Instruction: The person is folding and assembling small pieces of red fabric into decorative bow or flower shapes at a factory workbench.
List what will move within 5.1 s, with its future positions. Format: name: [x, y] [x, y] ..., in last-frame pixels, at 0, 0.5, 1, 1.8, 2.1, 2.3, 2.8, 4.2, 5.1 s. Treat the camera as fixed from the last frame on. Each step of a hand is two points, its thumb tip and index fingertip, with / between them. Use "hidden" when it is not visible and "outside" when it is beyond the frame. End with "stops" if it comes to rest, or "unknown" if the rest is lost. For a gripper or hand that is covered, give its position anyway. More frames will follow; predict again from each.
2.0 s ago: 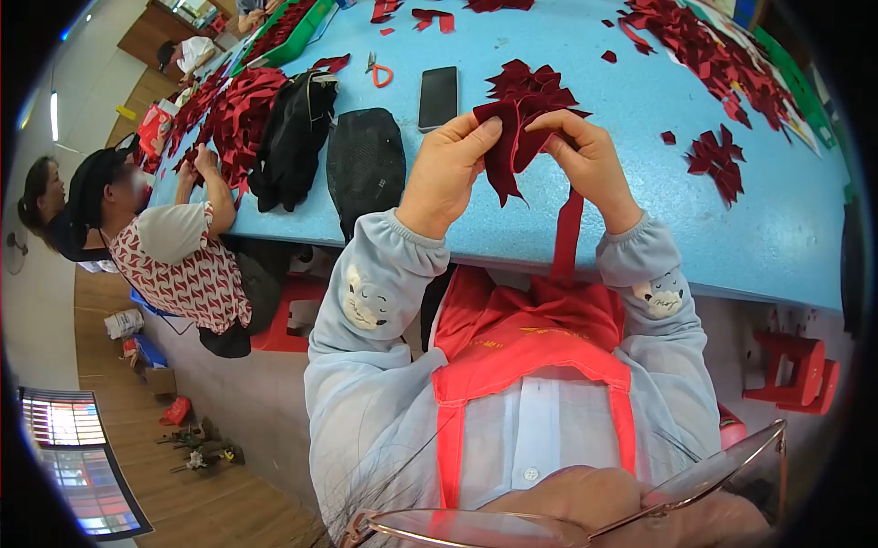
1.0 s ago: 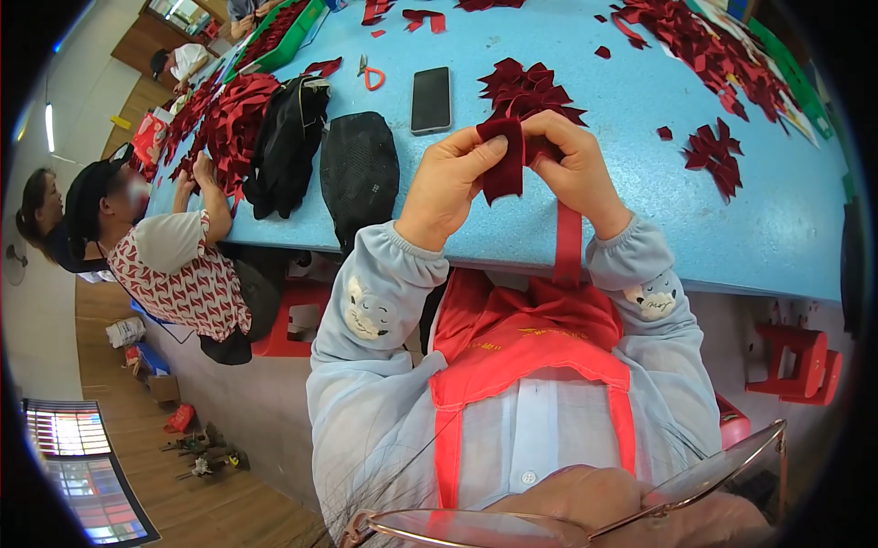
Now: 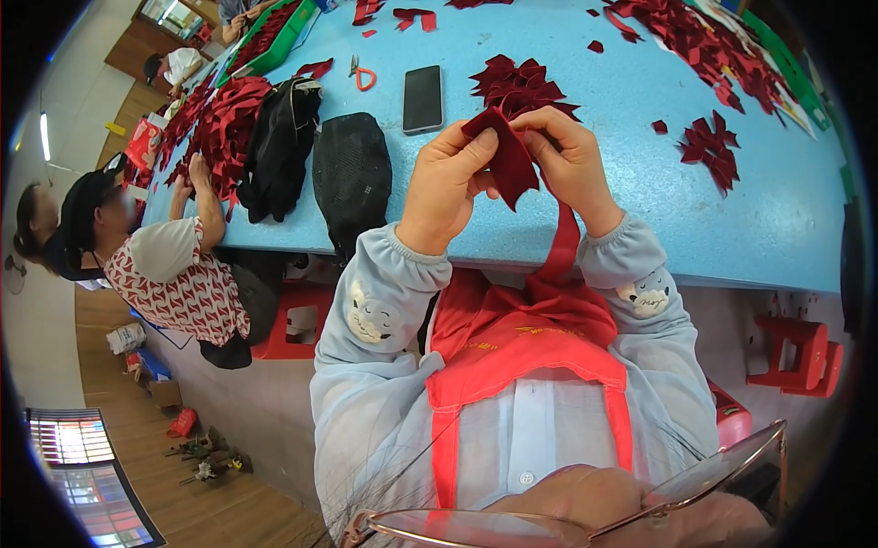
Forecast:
dark red velvet ribbon: [510, 156] [502, 157] [515, 165] [527, 148] [521, 138] [522, 143] [529, 129] [489, 168] [502, 211]
left hand: [489, 132]/[505, 126] [491, 143]/[499, 139] [512, 154]/[515, 155] [517, 130]/[522, 122] [513, 117]/[520, 108] [515, 111]/[520, 107] [511, 166]/[508, 145] [475, 166]/[488, 158] [491, 216]/[503, 205]
right hand: [528, 137]/[518, 128] [518, 159]/[509, 139] [526, 152]/[516, 123] [532, 117]/[529, 111] [536, 104]/[528, 96] [528, 100]/[517, 92] [541, 61]/[534, 59] [524, 175]/[511, 165] [519, 184]/[500, 175]

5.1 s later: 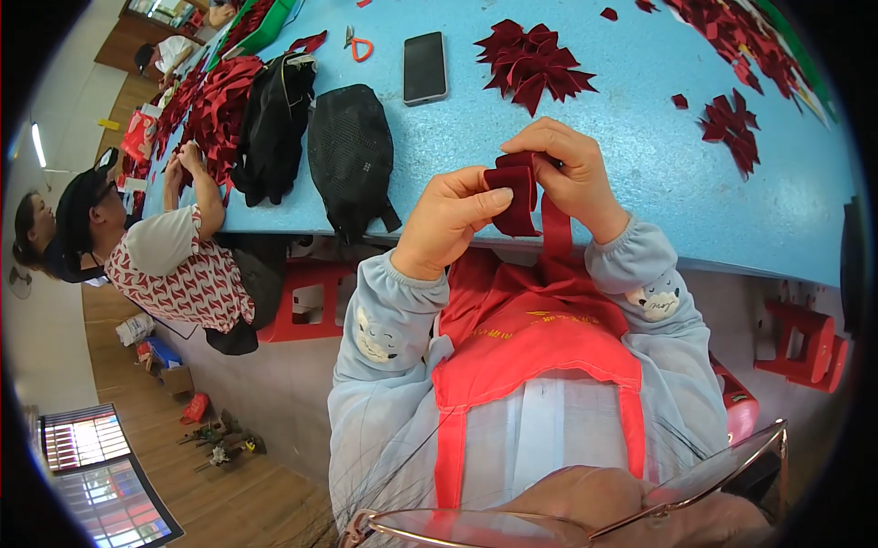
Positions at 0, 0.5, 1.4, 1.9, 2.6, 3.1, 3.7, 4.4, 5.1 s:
dark red velvet ribbon: [516, 189] [513, 189] [507, 195] [507, 201] [512, 211] stops
left hand: [504, 195]/[517, 182] [508, 189]/[505, 161] [502, 198]/[507, 168] [499, 205]/[509, 177] [504, 209]/[516, 182] [507, 206]/[516, 179] [507, 205]/[518, 185] [509, 204]/[511, 189] [501, 212]/[502, 205]
right hand: [534, 159]/[513, 150] [534, 165]/[509, 153] [526, 176]/[518, 168] [525, 180]/[522, 167] [538, 201]/[520, 186] [545, 210]/[524, 188] [537, 203]/[527, 190] [530, 200]/[527, 194] [544, 202]/[534, 192]

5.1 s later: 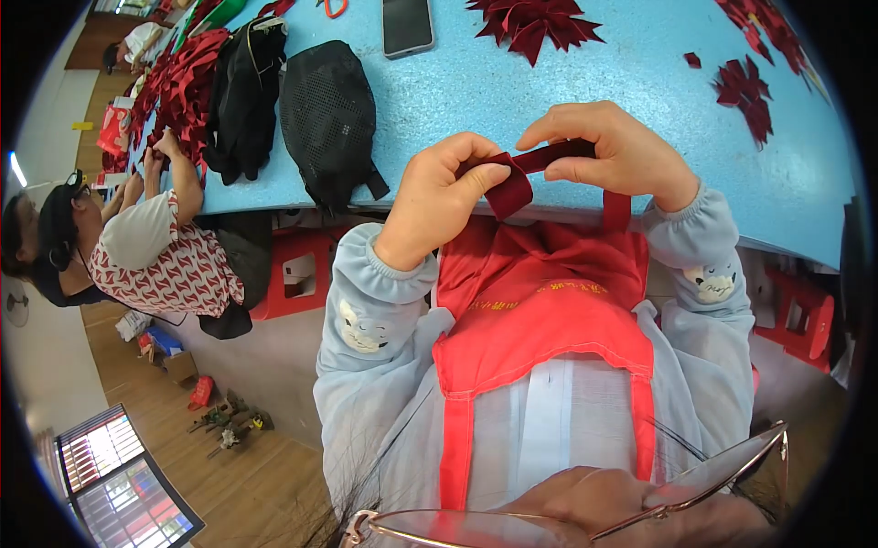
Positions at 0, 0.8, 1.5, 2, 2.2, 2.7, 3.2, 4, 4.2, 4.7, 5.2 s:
dark red velvet ribbon: [521, 171] [522, 162] [521, 110] [532, 107] [550, 126] [567, 154] [579, 167] [615, 150] [606, 172] [580, 250] [594, 238]
left hand: [503, 172]/[503, 164] [497, 165]/[500, 158] [507, 102]/[507, 101] [507, 91]/[512, 90] [535, 100]/[540, 100] [549, 122]/[559, 129] [566, 135]/[569, 146] [593, 185]/[600, 174] [582, 174]/[594, 159] [571, 231]/[591, 215] [590, 215]/[614, 195]
right hand: [554, 161]/[542, 149] [558, 131]/[562, 148] [535, 155]/[528, 127] [547, 164]/[532, 130] [581, 120]/[580, 92] [578, 141]/[569, 123] [588, 148]/[582, 146] [629, 125]/[617, 132] [620, 154]/[605, 159] [597, 272]/[587, 262] [601, 284]/[595, 271]

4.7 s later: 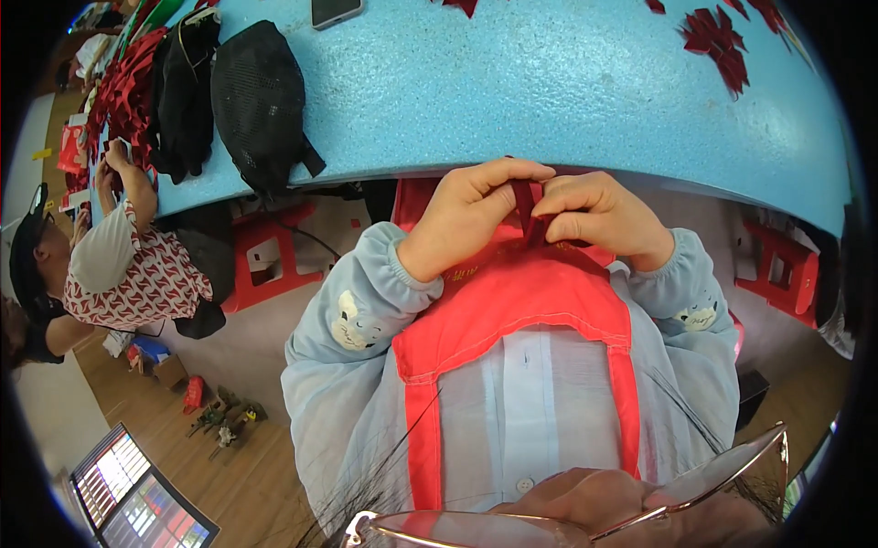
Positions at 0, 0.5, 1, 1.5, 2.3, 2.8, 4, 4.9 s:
dark red velvet ribbon: [531, 211] [547, 197] [561, 165] [564, 157] [604, 135] [603, 86] [591, 63] [555, 65]
left hand: [520, 191]/[543, 172] [540, 172]/[566, 149] [571, 151]/[596, 128] [553, 131]/[573, 111] [532, 248]/[558, 268] [582, 129]/[580, 93] [540, 121]/[582, 76] [537, 33]/[562, 2]
right hand: [552, 234]/[540, 224] [558, 246]/[551, 232] [556, 212]/[550, 194] [567, 194]/[577, 146] [613, 104]/[617, 83] [631, 55]/[626, 27] [613, 40]/[601, 26] [572, 76]/[562, 68]

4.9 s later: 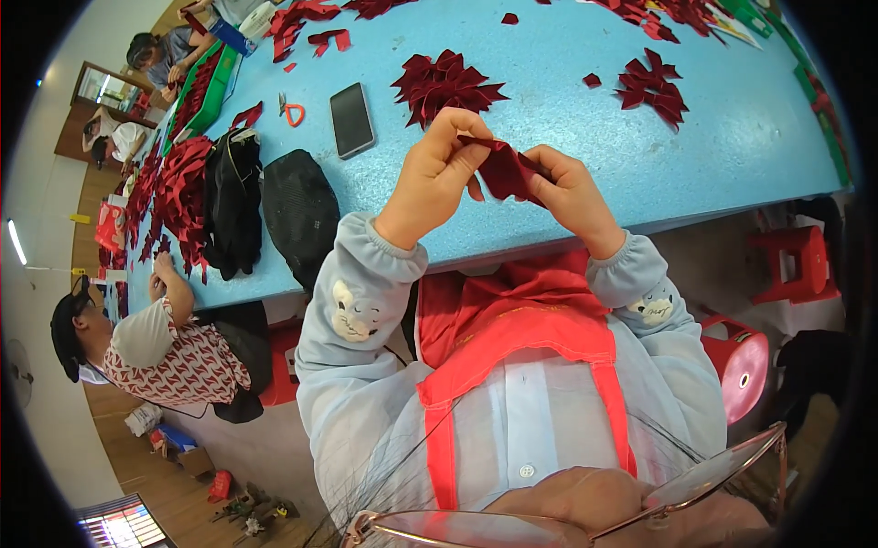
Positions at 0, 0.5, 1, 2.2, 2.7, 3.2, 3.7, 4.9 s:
dark red velvet ribbon: [506, 170] [522, 175] [518, 173] [486, 189] [501, 170] [501, 174] [500, 183] [498, 169]
left hand: [485, 153]/[495, 126] [502, 209]/[508, 200] [495, 204]/[514, 178] [476, 149]/[483, 138] [483, 144]/[483, 136] [465, 175]/[487, 166] [461, 195]/[494, 194] [479, 182]/[488, 166]
right hand: [525, 173]/[517, 168] [539, 164]/[531, 150] [536, 162]/[529, 149] [510, 201]/[500, 195] [513, 185]/[493, 174] [504, 170]/[488, 167] [513, 183]/[495, 183] [505, 167]/[496, 166]

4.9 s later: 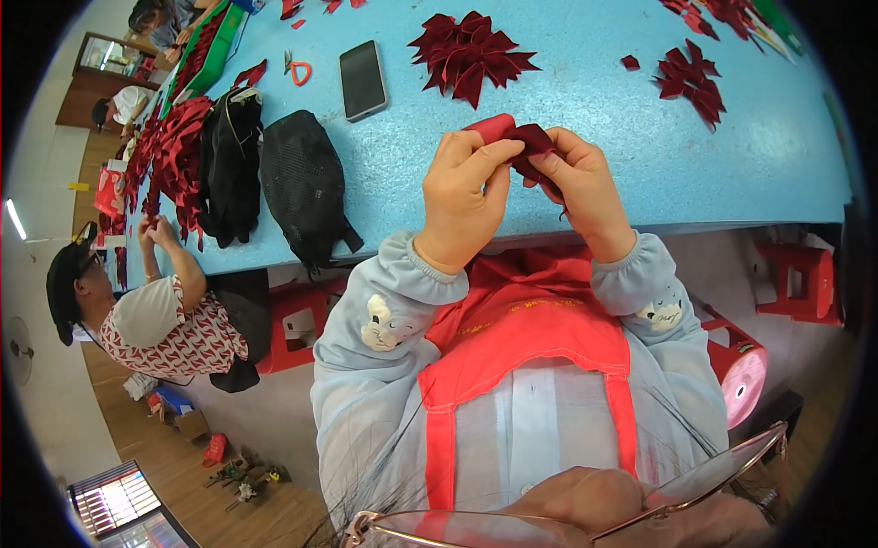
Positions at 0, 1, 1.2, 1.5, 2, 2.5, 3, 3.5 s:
dark red velvet ribbon: [530, 148] [525, 174] [532, 173] [534, 174] [524, 181] [542, 190] [573, 208] [584, 195]
left hand: [508, 161]/[520, 144] [505, 171]/[506, 165] [515, 175]/[513, 165] [519, 180]/[518, 169] [504, 190]/[514, 172] [511, 181]/[528, 175] [557, 170]/[549, 166] [561, 162]/[560, 161]
right hand: [537, 147]/[526, 144] [530, 172]/[523, 169] [532, 171]/[524, 169] [533, 170]/[527, 167] [526, 176]/[518, 174] [554, 195]/[537, 194] [584, 221]/[566, 216] [605, 196]/[584, 200]

